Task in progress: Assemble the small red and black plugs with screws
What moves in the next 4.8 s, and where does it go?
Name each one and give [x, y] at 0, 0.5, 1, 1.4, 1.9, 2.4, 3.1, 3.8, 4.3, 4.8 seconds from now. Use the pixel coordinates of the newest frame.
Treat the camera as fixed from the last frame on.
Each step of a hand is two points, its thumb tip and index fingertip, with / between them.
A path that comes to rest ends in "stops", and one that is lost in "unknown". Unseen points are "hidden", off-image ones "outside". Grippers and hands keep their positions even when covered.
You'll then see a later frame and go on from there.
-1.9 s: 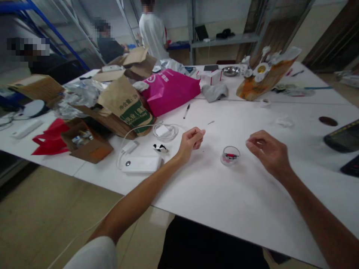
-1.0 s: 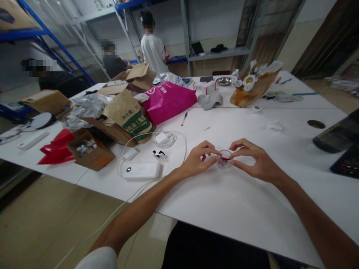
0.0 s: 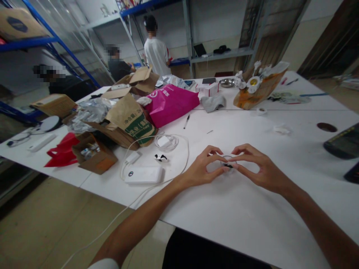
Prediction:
small clear cup: [227, 164] [227, 166] [227, 166] [226, 166] [221, 160] [207, 144] stops
black plug: [228, 165] [229, 167] [228, 166] [226, 166] [224, 152] [235, 149] [231, 163] stops
small metal screw: hidden hidden hidden hidden hidden hidden hidden hidden [232, 162] [242, 159]
left hand: [228, 171]/[231, 163] [226, 173]/[229, 167] [224, 171]/[229, 164] [227, 175]/[230, 162] [222, 166]/[221, 153] [209, 149]/[204, 135] [225, 164]/[227, 164] [227, 164]/[227, 171] [227, 162]/[227, 172] [229, 166]/[229, 165]
right hand: [235, 165]/[228, 162] [234, 171]/[226, 165] [239, 174]/[228, 164] [234, 165]/[227, 165] [235, 152]/[230, 154] [245, 154]/[243, 154] [239, 163]/[236, 165] [235, 166]/[232, 164] [234, 166]/[232, 164] [243, 163]/[240, 158]

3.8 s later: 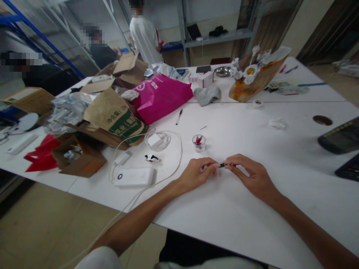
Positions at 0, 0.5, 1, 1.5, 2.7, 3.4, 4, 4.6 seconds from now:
black plug: [220, 165] [219, 167] [220, 165] [212, 164] [204, 167] stops
small metal screw: hidden [224, 164] [235, 161] [243, 158] [248, 168] stops
left hand: [219, 165]/[219, 172] [219, 164]/[219, 173] [221, 168]/[222, 166] [214, 170]/[216, 164] [205, 169]/[209, 163] [192, 141]/[190, 144] [200, 137]/[201, 137] [199, 136]/[198, 137]
right hand: [228, 168]/[224, 165] [226, 168]/[225, 165] [235, 165]/[232, 161] [246, 161]/[244, 161] [250, 171]/[247, 171] [272, 142]/[269, 150] [260, 147]/[261, 157] [257, 149]/[260, 159]

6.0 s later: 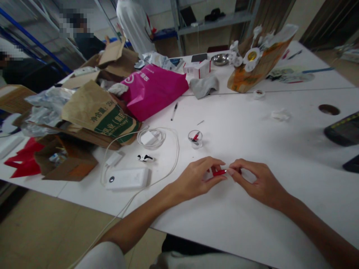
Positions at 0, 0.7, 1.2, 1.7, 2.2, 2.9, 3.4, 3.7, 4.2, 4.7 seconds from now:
red plug: [219, 172] [220, 170] [225, 172] [222, 172] [223, 166] [222, 169] [222, 172] [221, 169] [222, 169] [217, 162]
small metal screw: hidden hidden hidden hidden hidden [231, 166] [231, 167] [231, 167] [232, 166] [248, 151]
left hand: [228, 181]/[225, 167] [223, 173]/[226, 172] [226, 177]/[231, 173] [224, 170]/[227, 169] [223, 171]/[224, 166] [223, 174]/[225, 166] [223, 172]/[225, 163] [226, 176]/[224, 166] [221, 169]/[227, 166] [217, 166]/[222, 159]
right hand: [230, 172]/[230, 175] [231, 173]/[231, 176] [230, 172]/[234, 183] [228, 175]/[225, 175] [232, 170]/[228, 165] [230, 171]/[226, 168] [230, 171]/[224, 168] [230, 171]/[224, 169] [232, 170]/[227, 168] [247, 155]/[248, 150]

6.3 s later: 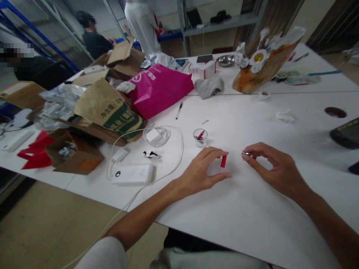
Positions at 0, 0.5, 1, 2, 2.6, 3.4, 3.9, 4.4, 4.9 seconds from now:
red plug: [223, 161] [221, 163] [218, 167] [215, 167] stops
red plug: [201, 135] [201, 135] [201, 135] hidden [203, 133] [229, 169] [233, 165] [232, 164] [221, 150]
small metal screw: [247, 154] [252, 152] [258, 163] [260, 167] stops
small metal screw: hidden hidden hidden hidden hidden hidden hidden [241, 163] [261, 146]
left hand: [234, 179]/[230, 156] [232, 182]/[227, 158] [230, 188]/[222, 163] [214, 146]/[212, 142] [204, 132]/[204, 132] [234, 175]/[234, 168] [228, 166]/[227, 173] [231, 167]/[229, 168] [222, 150]/[218, 155]
right hand: [245, 158]/[244, 154] [251, 156]/[250, 152] [256, 165]/[259, 164] [264, 159]/[267, 156] [260, 157]/[262, 159] [239, 167]/[241, 178] [239, 165]/[237, 170] [239, 167]/[234, 165] [259, 154]/[254, 145]

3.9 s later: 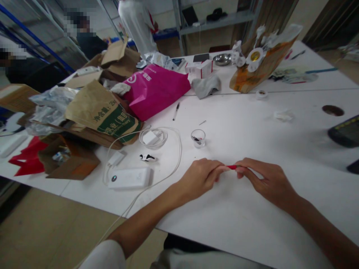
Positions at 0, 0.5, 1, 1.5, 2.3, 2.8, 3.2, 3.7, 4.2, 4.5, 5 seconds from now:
red plug: [231, 167] [230, 167] [218, 152] [203, 159] [206, 163] [210, 168] stops
small metal screw: hidden [239, 166] [258, 148] [259, 157] [254, 165] stops
left hand: [225, 169]/[225, 175] [229, 170]/[227, 171] [219, 153]/[215, 158] [208, 160]/[214, 156] [216, 174]/[210, 164] [223, 180]/[213, 167] [221, 192]/[218, 166] [225, 190]/[224, 168] [213, 184]/[217, 168] [214, 185]/[220, 167] [203, 142]/[204, 143]
right hand: [237, 168]/[235, 173] [237, 170]/[232, 168] [257, 156]/[252, 147] [259, 163]/[258, 159] [254, 169]/[254, 169] [253, 169]/[255, 168] [253, 169]/[254, 168] [252, 170]/[255, 168] [254, 168]/[259, 157] [258, 164]/[263, 155] [257, 160]/[260, 158]

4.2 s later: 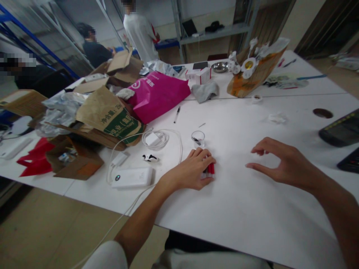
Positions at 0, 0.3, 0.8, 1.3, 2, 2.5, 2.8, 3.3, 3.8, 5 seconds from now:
red plug: hidden hidden hidden hidden [202, 136] [226, 169] [225, 170] [229, 164] stops
left hand: [213, 181]/[216, 167] [213, 181]/[219, 165] [202, 141]/[203, 143] [204, 144]/[206, 143] [203, 134]/[204, 130] [230, 172]/[238, 149] [232, 178]/[235, 154] [227, 170]/[227, 163] [231, 169]/[228, 158] [229, 166]/[228, 163]
right hand: [249, 165]/[254, 155] [253, 161]/[257, 153] [252, 158]/[255, 156] [252, 157]/[254, 157] [252, 156]/[255, 158] [237, 168]/[236, 165] [232, 172]/[231, 174] [236, 161]/[240, 173] [236, 164]/[236, 162] [237, 164]/[233, 163]

